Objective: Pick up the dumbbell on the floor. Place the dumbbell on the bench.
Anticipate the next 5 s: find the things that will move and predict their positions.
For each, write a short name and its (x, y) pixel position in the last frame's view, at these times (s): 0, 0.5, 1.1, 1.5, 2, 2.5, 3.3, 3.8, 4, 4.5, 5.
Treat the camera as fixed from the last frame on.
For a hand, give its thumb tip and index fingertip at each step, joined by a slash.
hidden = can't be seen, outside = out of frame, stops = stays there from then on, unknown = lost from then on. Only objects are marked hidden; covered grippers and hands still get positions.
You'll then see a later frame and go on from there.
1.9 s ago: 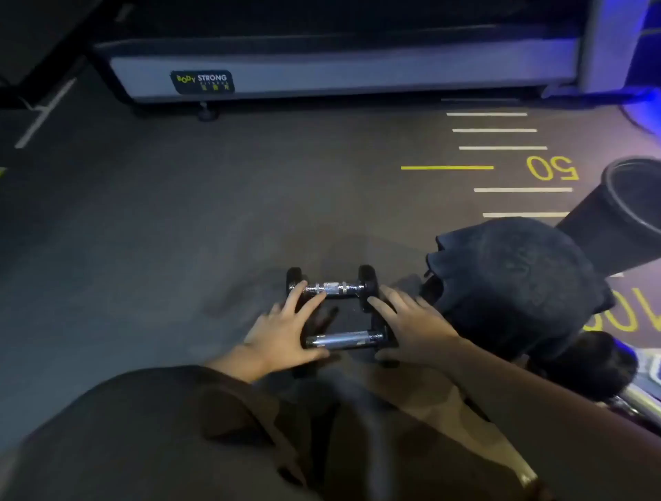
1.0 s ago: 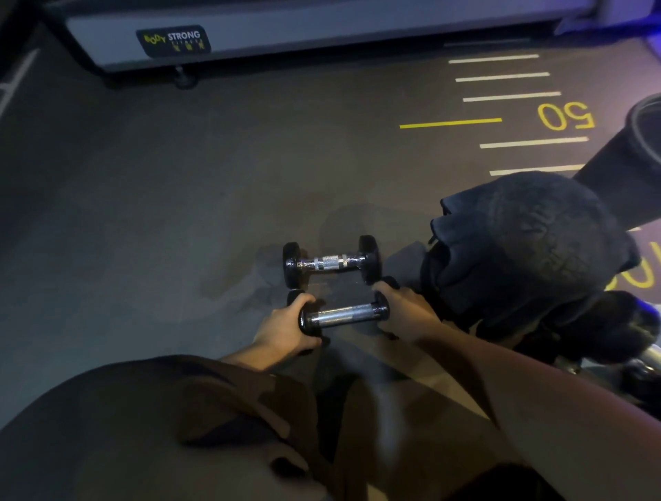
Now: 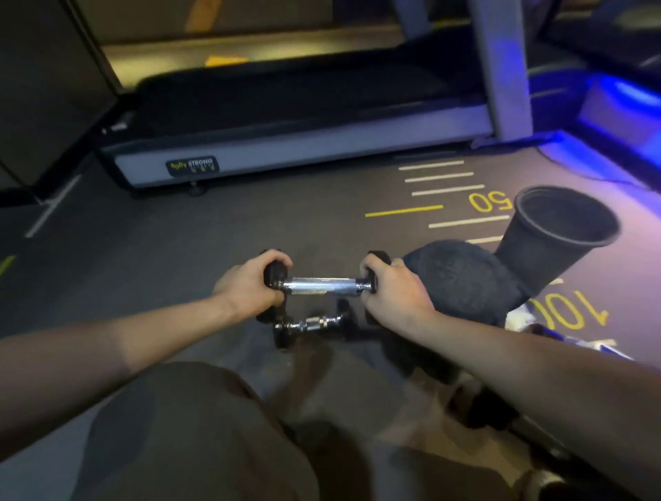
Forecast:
larger black dumbbell with straight chrome handle: (322, 286) (455, 226) (481, 239) (478, 238) (482, 238) (482, 240) (481, 219) (500, 222) (512, 221) (520, 217) (558, 213)
left hand: (281, 298)/(290, 267) (399, 225)/(419, 192) (435, 235)/(449, 211) (434, 246)/(432, 193) (445, 230)/(430, 194) (453, 232)/(431, 210) (447, 229)/(455, 150) (469, 230)/(478, 148) (479, 233)/(496, 143) (488, 223)/(506, 140) (508, 225)/(534, 139)
right hand: (367, 291)/(366, 278) (504, 234)/(511, 218) (522, 251)/(532, 242) (516, 251)/(528, 238) (519, 253)/(529, 240) (518, 258)/(528, 243) (507, 262)/(521, 251) (517, 268)/(534, 252) (520, 268)/(536, 251) (550, 262)/(556, 225) (597, 299)/(597, 279)

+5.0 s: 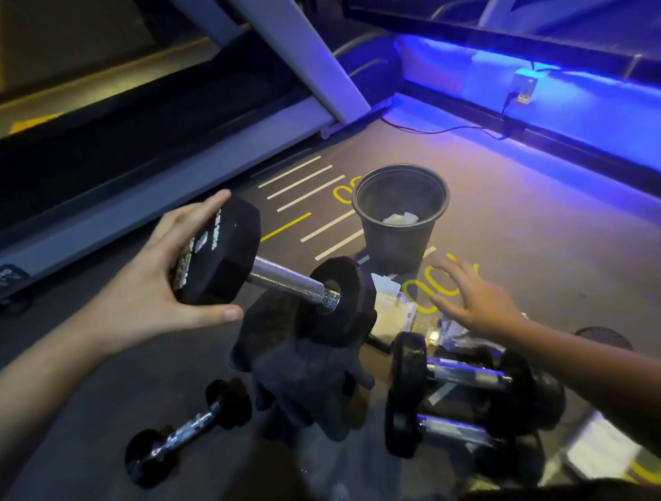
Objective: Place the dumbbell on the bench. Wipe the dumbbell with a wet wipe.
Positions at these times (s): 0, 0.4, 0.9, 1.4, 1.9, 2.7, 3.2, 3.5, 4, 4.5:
larger black dumbbell with straight chrome handle: (286, 281) (278, 280) (301, 267) (298, 260) (287, 260) (296, 270) (291, 278) (279, 274) (258, 279) (247, 276)
white wet wipe: (385, 286) (385, 286) (385, 286) (385, 286) (384, 284) (402, 287) (314, 287) (301, 300) (259, 297) (247, 308)
left hand: (234, 320)/(228, 189) (241, 310)/(229, 187) (272, 294)/(266, 171) (267, 297)/(255, 176) (250, 292)/(232, 176) (266, 296)/(253, 178) (272, 307)/(258, 183) (261, 308)/(244, 188) (232, 308)/(215, 192) (225, 316)/(209, 199)
right hand: (431, 296)/(431, 266) (426, 301)/(429, 271) (382, 317)/(386, 293) (384, 328)/(381, 301) (382, 310)/(380, 308) (400, 276)/(391, 255) (294, 256)/(297, 223) (280, 254)/(291, 228) (255, 281)/(266, 247) (217, 290)/(226, 263)

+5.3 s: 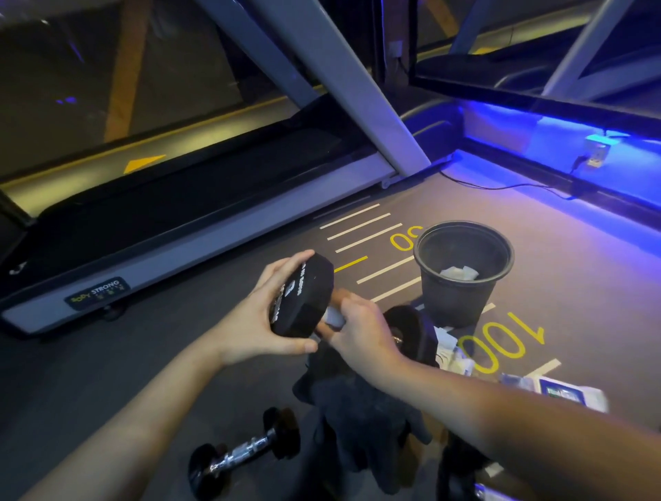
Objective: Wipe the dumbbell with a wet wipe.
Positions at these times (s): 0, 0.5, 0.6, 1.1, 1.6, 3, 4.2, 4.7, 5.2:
white wet wipe: (334, 315) (344, 345) (339, 339) (338, 336) (341, 344) (331, 317) (344, 326) (346, 330) (357, 341)
right hand: (312, 323)/(314, 302) (310, 321)/(334, 328) (308, 319)/(331, 325) (309, 319)/(313, 316) (314, 327)/(323, 319) (312, 326)/(309, 305) (344, 337)/(341, 333) (343, 339)/(341, 332) (340, 346)/(349, 335)

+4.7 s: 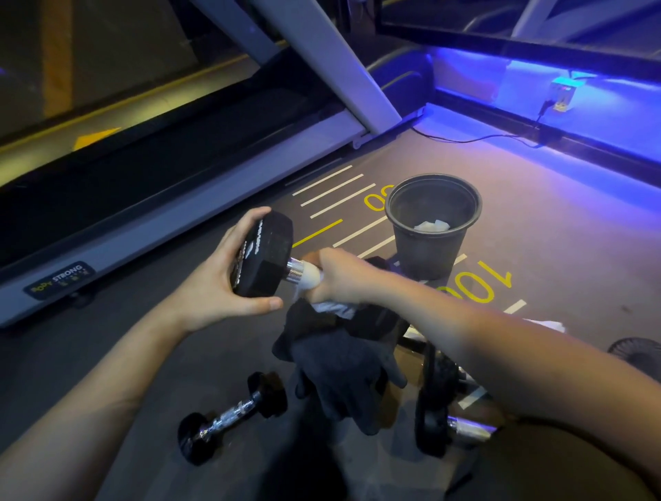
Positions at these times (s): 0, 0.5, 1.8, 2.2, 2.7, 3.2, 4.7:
larger black dumbbell with straight chrome handle: (313, 277) (312, 278) (315, 280) (319, 281) (321, 284) (313, 285) (303, 291)
white wet wipe: (315, 287) (328, 297) (357, 298) (355, 303) (361, 304) (351, 311) (353, 306)
right hand: (313, 296)/(310, 289) (309, 303)/(320, 292) (351, 301)/(346, 276) (342, 303)/(346, 270) (357, 310)/(361, 284) (344, 301)/(358, 283) (344, 311)/(343, 283)

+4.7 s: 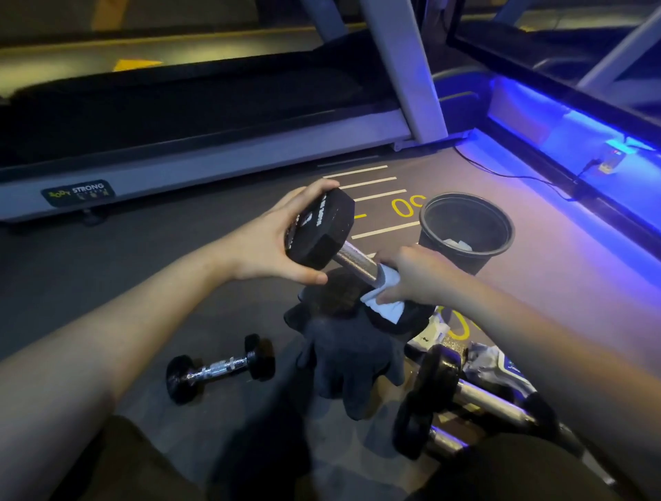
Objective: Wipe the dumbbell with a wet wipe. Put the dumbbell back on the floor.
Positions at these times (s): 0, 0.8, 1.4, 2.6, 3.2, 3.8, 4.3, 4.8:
larger black dumbbell with straight chrome handle: (356, 263) (350, 265) (317, 279) (202, 303) (226, 324) stops
white wet wipe: (384, 294) (398, 288) (358, 284) (211, 288) (232, 303) (233, 304) (245, 350) (254, 353)
left hand: (325, 279)/(338, 186) (309, 285)/(319, 188) (264, 299)/(266, 223) (139, 322)/(142, 284) (180, 334)/(184, 305) (187, 344)/(176, 309) (195, 385)/(184, 347) (193, 383)/(196, 351)
right hand: (375, 296)/(379, 270) (397, 298)/(396, 263) (361, 287)/(358, 259) (216, 290)/(207, 277) (236, 304)/(230, 302) (230, 307)/(232, 300) (248, 354)/(250, 340) (260, 392)/(274, 393)

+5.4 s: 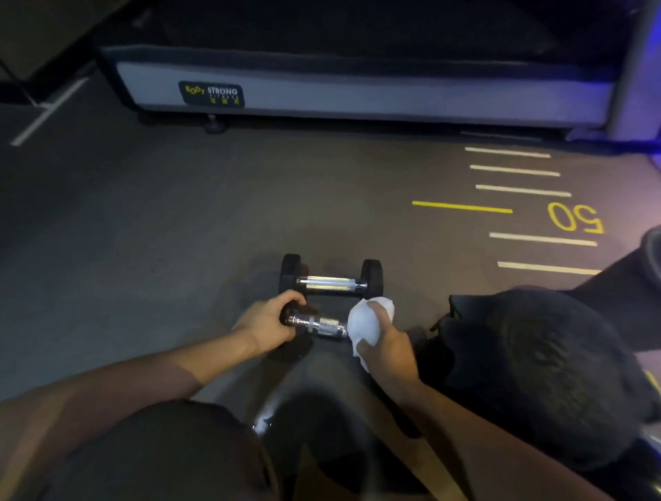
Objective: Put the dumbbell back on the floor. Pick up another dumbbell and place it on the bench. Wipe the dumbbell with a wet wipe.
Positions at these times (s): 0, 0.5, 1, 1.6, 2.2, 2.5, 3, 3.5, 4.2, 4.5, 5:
small black dumbbell with contoured chrome handle: (324, 326) (463, 227) (659, 319) (581, 331) (583, 330) (639, 295) (592, 307) (623, 321) (613, 320) (616, 321) (612, 326)
white wet wipe: (367, 324) (568, 244) outside outside outside outside (658, 376) (651, 397) (608, 342) (610, 346) (599, 350)
left hand: (289, 334)/(304, 307) (409, 228)/(440, 180) (613, 321)/(656, 272) (549, 357)/(568, 266) (518, 354)/(559, 262) (616, 322)/(656, 178) (583, 328)/(632, 213) (579, 322)/(647, 216) (577, 326)/(637, 216) (585, 328)/(644, 217) (569, 335)/(641, 222)
right hand: (363, 338)/(372, 303) (559, 278)/(584, 195) outside outside outside outside (659, 378)/outside outside/(650, 345) (630, 287)/(622, 275) (616, 291)/(636, 255) (575, 299)/(600, 297)

